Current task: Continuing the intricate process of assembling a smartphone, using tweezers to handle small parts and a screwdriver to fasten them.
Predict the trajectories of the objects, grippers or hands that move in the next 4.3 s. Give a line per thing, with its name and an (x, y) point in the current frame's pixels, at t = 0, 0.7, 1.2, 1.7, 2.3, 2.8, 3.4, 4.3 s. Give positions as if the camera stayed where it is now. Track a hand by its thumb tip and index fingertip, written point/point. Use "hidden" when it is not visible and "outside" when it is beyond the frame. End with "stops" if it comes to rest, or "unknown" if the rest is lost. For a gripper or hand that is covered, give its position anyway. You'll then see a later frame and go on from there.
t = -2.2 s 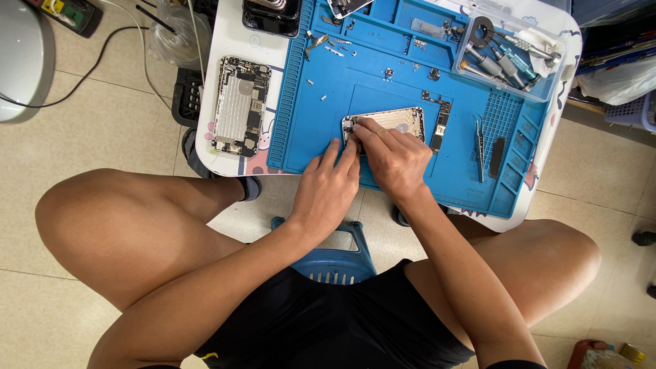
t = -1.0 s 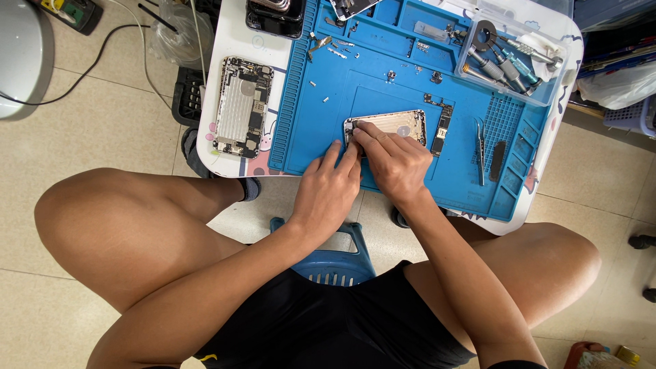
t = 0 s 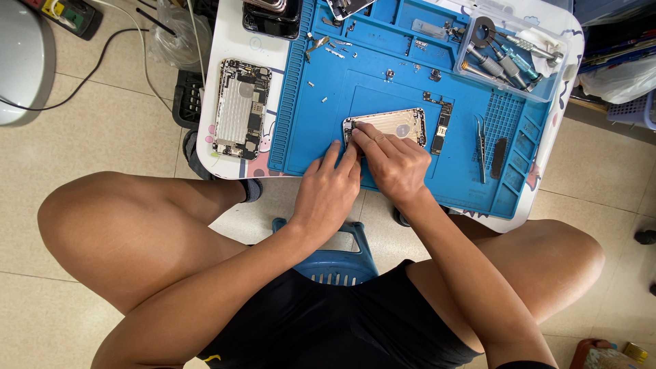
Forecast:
small flat metal blade: hidden hidden hidden hidden (382, 117) (432, 111) (393, 136) (391, 134)
left hand: (359, 178)/(355, 156) (360, 176)/(355, 156) (361, 178)/(355, 157) (361, 178)/(355, 156) (356, 158)/(350, 125) (359, 159)/(348, 121) (360, 156)/(358, 137) (355, 149)/(358, 141)
right hand: (368, 139)/(355, 133) (366, 139)/(356, 133) (366, 138)/(355, 133) (366, 136)/(355, 133) (390, 122)/(383, 120) (436, 121)/(440, 113) (401, 136)/(398, 135) (399, 139)/(399, 134)

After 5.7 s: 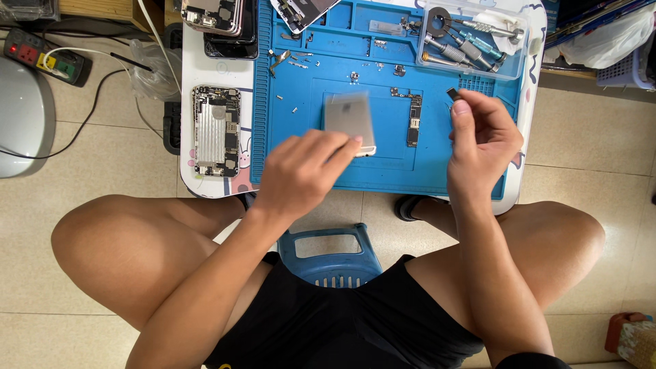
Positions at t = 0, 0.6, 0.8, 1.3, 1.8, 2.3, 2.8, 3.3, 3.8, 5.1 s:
gold phone back housing: (350, 124) (356, 141) (353, 162) (357, 163) (358, 162) (357, 161) stops
small flat metal blade: (453, 94) (455, 96) (439, 101) (371, 135) (370, 136) (361, 136) (359, 133) hidden hidden hidden
left hand: (344, 146)/(355, 143) (337, 138)/(336, 116) (328, 134)/(331, 119) (347, 132)/(348, 120) stops
right hand: (462, 102)/(458, 92) (461, 103)/(463, 89) (445, 109)/(442, 96) (382, 141)/(376, 128) (382, 141)/(374, 139) (368, 139)/(365, 142) (365, 138)/(362, 139) stops

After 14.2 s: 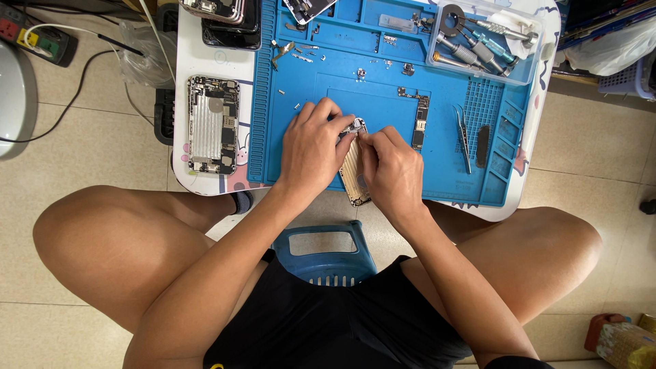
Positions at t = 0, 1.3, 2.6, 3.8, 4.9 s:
left hand: (351, 136)/(351, 122) (350, 135)/(351, 121) (376, 130)/(374, 119) (373, 145)/(380, 130) (365, 128)/(375, 119)
right hand: (367, 140)/(363, 142) (366, 141)/(362, 141) (507, 120)/(504, 110) (537, 129)/(539, 130) (417, 157)/(420, 150)

